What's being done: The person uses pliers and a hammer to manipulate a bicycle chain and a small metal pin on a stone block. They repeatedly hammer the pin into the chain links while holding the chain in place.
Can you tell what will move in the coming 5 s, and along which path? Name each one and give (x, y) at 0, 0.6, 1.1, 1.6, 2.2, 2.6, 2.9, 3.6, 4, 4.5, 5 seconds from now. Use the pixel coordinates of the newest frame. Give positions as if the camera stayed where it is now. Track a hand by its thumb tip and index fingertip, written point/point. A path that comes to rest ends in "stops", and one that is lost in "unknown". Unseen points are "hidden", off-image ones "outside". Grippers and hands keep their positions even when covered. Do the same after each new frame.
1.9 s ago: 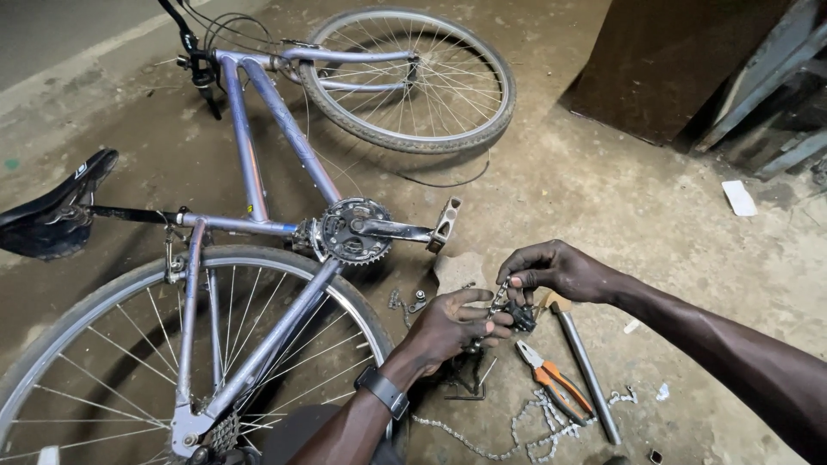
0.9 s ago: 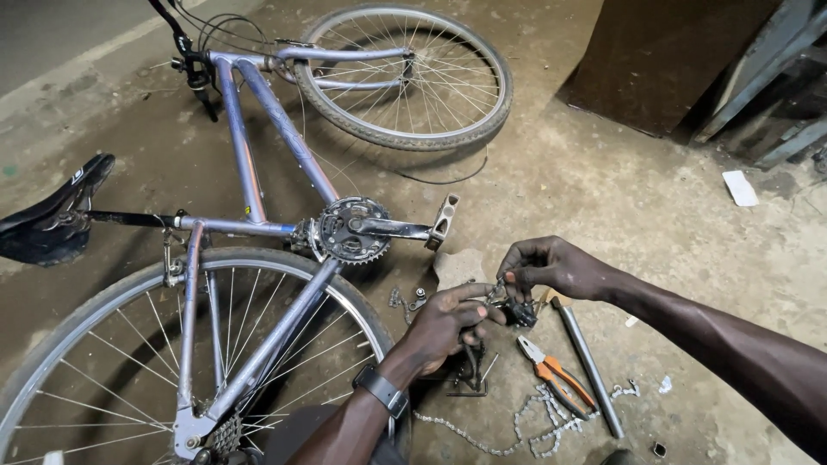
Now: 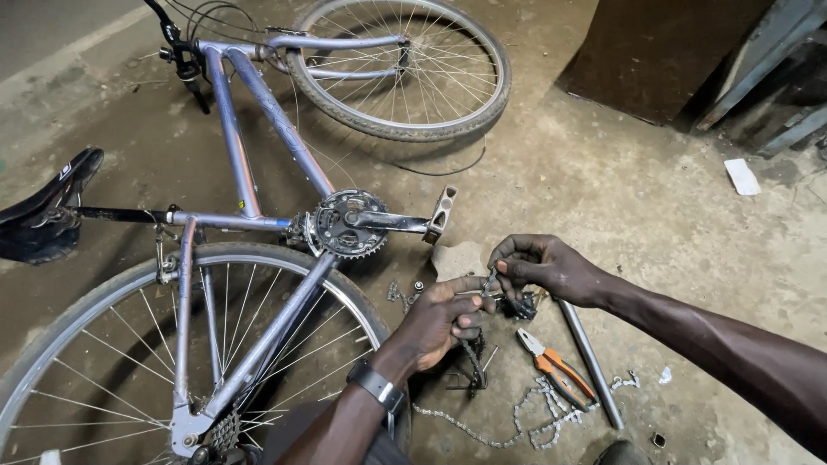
bicycle chain: (490, 289) (490, 291) (490, 290) (494, 297) (487, 319) (481, 319) (481, 321) stops
thin metal nail: (491, 359) (491, 359) (491, 359) (491, 359) (491, 359) (491, 359) (491, 359) (491, 359) (496, 323) (504, 269) (500, 273)
left hand: (476, 301)/(492, 285) (483, 303)/(489, 288) (482, 305)/(490, 289) (489, 304)/(494, 292) (482, 288)/(483, 289) (477, 283)/(476, 287) (470, 282)/(469, 286) (467, 280)/(468, 282) (471, 294)/(475, 278) stops
right hand: (500, 265)/(496, 269) (507, 282)/(495, 273) (505, 282)/(494, 276) (510, 286)/(504, 283) (497, 292)/(493, 286) (490, 292)/(486, 276) (499, 289)/(494, 282) (499, 351)/(496, 347) (523, 336)/(512, 323) (528, 264)/(519, 261) (522, 266)/(513, 267)

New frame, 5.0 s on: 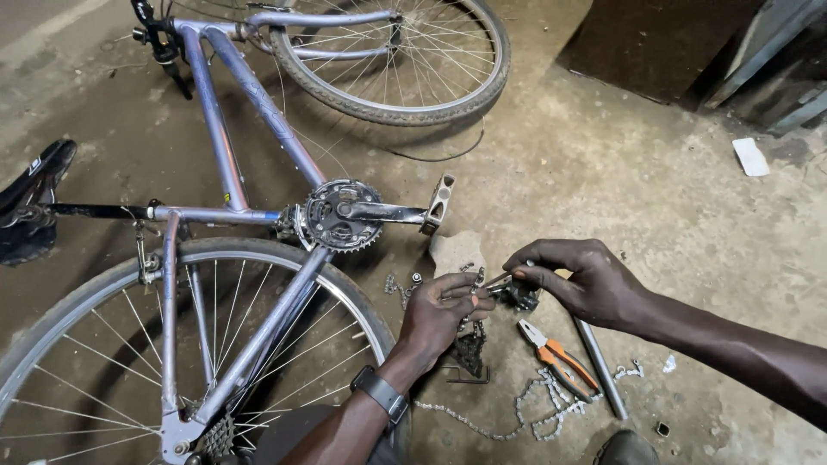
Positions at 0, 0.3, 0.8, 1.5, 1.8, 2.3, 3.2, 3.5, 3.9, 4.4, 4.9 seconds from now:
orange-handled pliers: (550, 353) (550, 353) (550, 353) (550, 353) (550, 353) (550, 353) (550, 353) (557, 354) (573, 356) hidden (433, 363)
thin metal nail: (499, 279) (497, 282) (494, 285) (484, 291) hidden hidden (503, 349) stops
left hand: (473, 300)/(474, 278) (478, 300)/(477, 279) (478, 300)/(478, 280) (473, 299)/(475, 284) (471, 296)/(477, 284) (473, 295)/(472, 283) (481, 295)/(481, 270) (477, 296)/(480, 271) (472, 289)/(477, 269) (439, 287)/(443, 263) (430, 305)/(438, 274)
right hand: (522, 271)/(512, 271) (515, 276)/(506, 276) (516, 283)/(503, 279) (502, 299)/(496, 295) (491, 297)/(491, 292) (518, 286)/(522, 286) (552, 364)/(558, 339) (554, 361)/(558, 344) (554, 361)/(572, 356) (570, 341)/(551, 343) (551, 310)/(529, 283)

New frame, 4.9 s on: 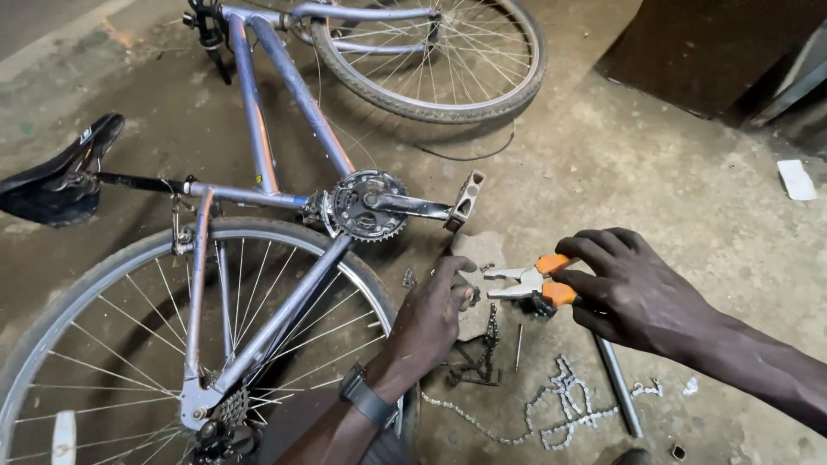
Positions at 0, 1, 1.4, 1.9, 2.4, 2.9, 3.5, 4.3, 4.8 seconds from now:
bicycle chain: (491, 329) (494, 331) (496, 333) (500, 331) (498, 332) (498, 345) (502, 342) (496, 342) (488, 346)
orange-handled pliers: (543, 280) (560, 298) (581, 302) (594, 301) (605, 285) (608, 285) (630, 271) (614, 280) (573, 345)
left hand: (460, 296)/(471, 266) (466, 289)/(477, 275) (464, 287)/(474, 274) (469, 285)/(475, 269) (481, 295)/(489, 286) (488, 328)/(489, 316) (487, 320)/(496, 311) (462, 373)/(496, 333) (523, 424)/(519, 395)
right hand: (581, 312)/(560, 284) (565, 327)/(560, 320) (563, 333)/(557, 325) (536, 338)/(527, 326) (554, 337)/(538, 304) (594, 340)/(591, 314) (594, 335)/(586, 302) (612, 362)/(602, 327) (623, 427)/(608, 389)

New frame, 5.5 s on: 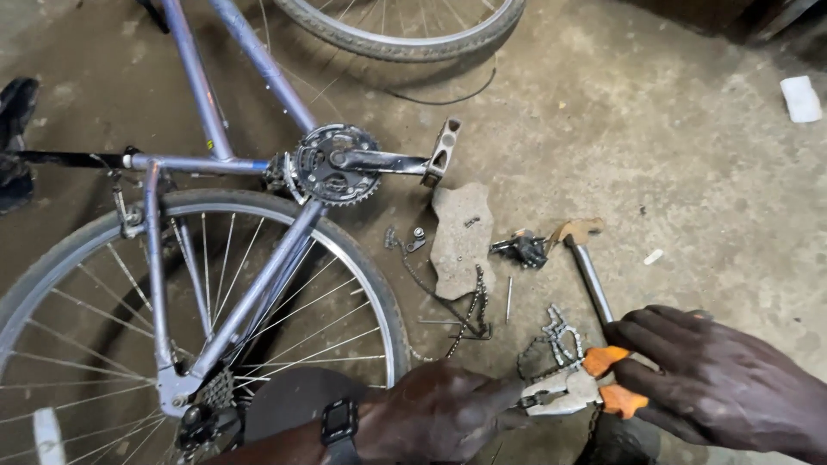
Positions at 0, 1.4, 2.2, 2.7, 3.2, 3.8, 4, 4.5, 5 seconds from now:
bicycle chain: (473, 316) (487, 320) (469, 318) (484, 315) (528, 375) (531, 360) (531, 359) (528, 337) (523, 342)
orange-handled pliers: (594, 385) (584, 377) (580, 383) (589, 373) (600, 330) (600, 311) (594, 276) (601, 351) (601, 351)
left hand: (484, 410)/(516, 390) (555, 414)/(512, 387) (549, 428)/(500, 396) (539, 405)/(512, 386) (515, 394)/(531, 354) (506, 391)/(526, 356) (507, 388)/(528, 350) (514, 361)/(531, 321) (503, 371)/(517, 342)
right hand: (631, 406)/(616, 369) (628, 399)/(606, 361) (635, 403)/(611, 367) (636, 388)/(625, 364) (637, 307)/(637, 304) (639, 303)/(631, 284) (618, 291)/(612, 265) (557, 305)/(538, 323) (548, 331)/(551, 347)

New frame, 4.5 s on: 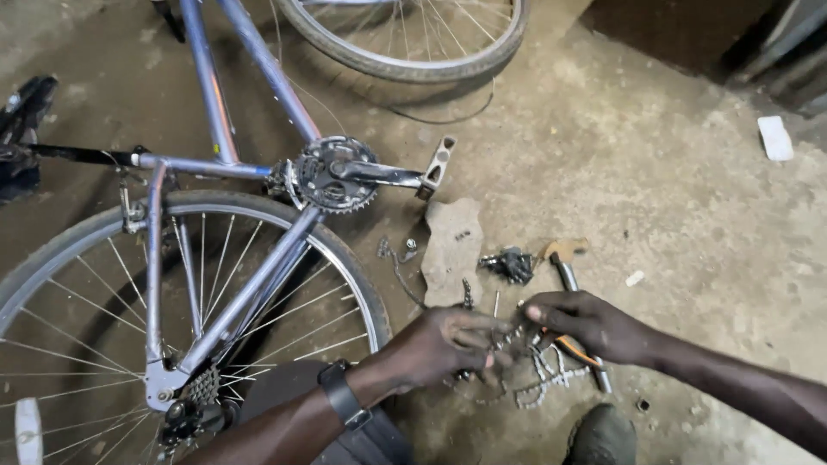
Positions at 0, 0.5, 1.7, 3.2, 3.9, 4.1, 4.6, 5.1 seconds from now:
bicycle chain: (508, 340) (502, 343) (504, 338) (507, 330) (496, 316) (495, 317) (495, 323) (498, 326)
left hand: (493, 360)/(511, 324) (482, 369)/(497, 343) (480, 371)/(487, 342) (481, 356)/(492, 338) (466, 325)/(483, 310) (466, 326)/(487, 312) (462, 325)/(484, 315) (469, 325)/(487, 316)
right hand: (535, 311)/(518, 329) (526, 334)/(528, 350) (538, 316)/(545, 341) (540, 314)/(544, 333) (538, 318)/(523, 321) (537, 320)/(522, 323) (533, 332)/(525, 337) (533, 334)/(522, 343)

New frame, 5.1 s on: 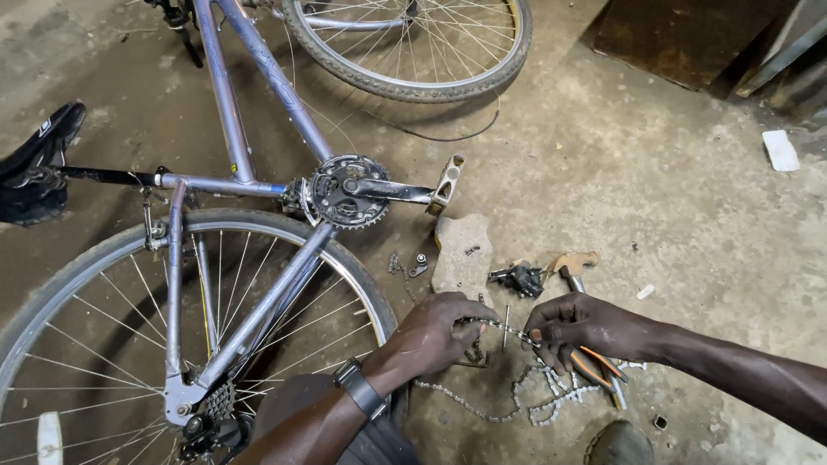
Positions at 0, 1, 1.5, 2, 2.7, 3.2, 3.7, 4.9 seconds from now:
bicycle chain: (507, 329) (508, 333) (504, 347) (489, 292) (481, 275) (483, 278) (488, 279) (483, 284)
metal-handled claw hammer: (576, 284) (576, 284) (576, 284) (576, 284) (576, 284) (576, 284) (576, 284) (533, 234)
left hand: (478, 327)/(496, 319) (492, 334)/(498, 324) (492, 351)/(495, 349) (475, 287)/(473, 283) (470, 266)/(471, 264) (473, 269)/(466, 271) stops
right hand: (541, 337)/(530, 347) (526, 337)/(519, 347) (524, 352)/(515, 353) (515, 292)/(513, 293) (502, 276)/(497, 282) (505, 281)/(499, 286) (505, 278)/(502, 286) (569, 317)/(563, 311)

